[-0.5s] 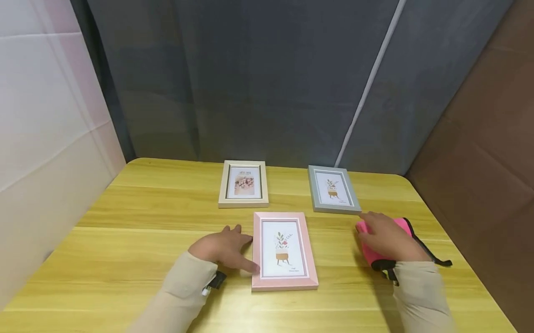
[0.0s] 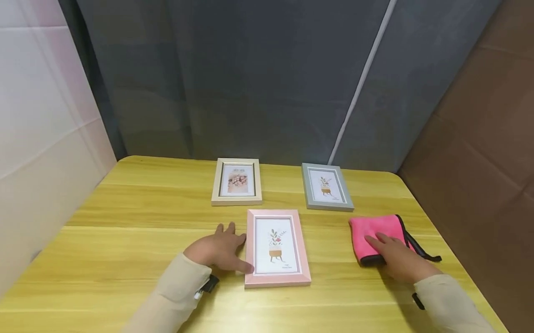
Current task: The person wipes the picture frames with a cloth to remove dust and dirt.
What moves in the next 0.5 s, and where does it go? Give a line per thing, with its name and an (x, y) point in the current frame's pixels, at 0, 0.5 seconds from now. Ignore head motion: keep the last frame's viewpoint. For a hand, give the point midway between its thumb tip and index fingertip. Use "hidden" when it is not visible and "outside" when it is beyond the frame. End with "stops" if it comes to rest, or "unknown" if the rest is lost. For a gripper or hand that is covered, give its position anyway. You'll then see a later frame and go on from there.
pink cloth with black trim: (378, 238) (334, 226)
right hand: (360, 250) (326, 231)

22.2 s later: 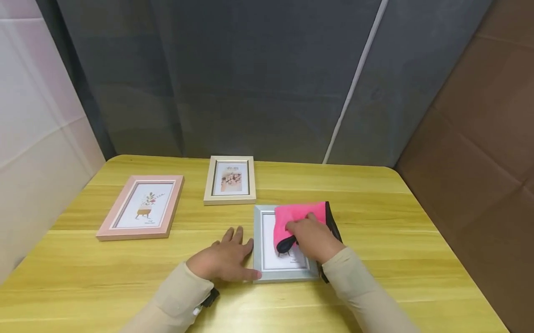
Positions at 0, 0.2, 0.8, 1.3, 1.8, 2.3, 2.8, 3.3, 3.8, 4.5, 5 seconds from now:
pink cloth with black trim: (302, 226) (300, 219) (304, 257) (297, 219) (302, 260) (295, 218) (299, 260) (294, 219) (300, 261) (294, 219) (319, 209)
right hand: (282, 236) (282, 228) (284, 271) (279, 229) (285, 275) (278, 230) (282, 275) (277, 231) (285, 276) (281, 228) (305, 213)

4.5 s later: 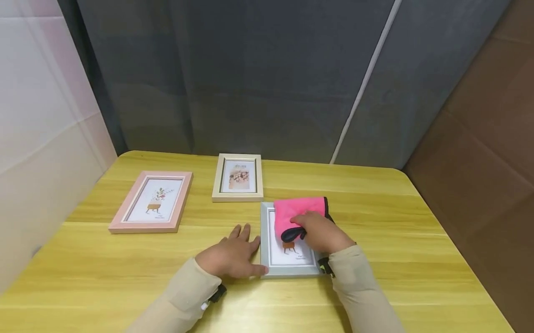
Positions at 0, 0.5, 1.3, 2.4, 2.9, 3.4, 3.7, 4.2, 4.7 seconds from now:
pink cloth with black trim: (300, 217) (326, 209) (295, 218) (308, 212) (302, 217) (328, 215) (295, 221) (316, 215) (307, 213)
right hand: (287, 226) (312, 212) (272, 231) (293, 220) (282, 226) (304, 221) (277, 232) (294, 222) (291, 222)

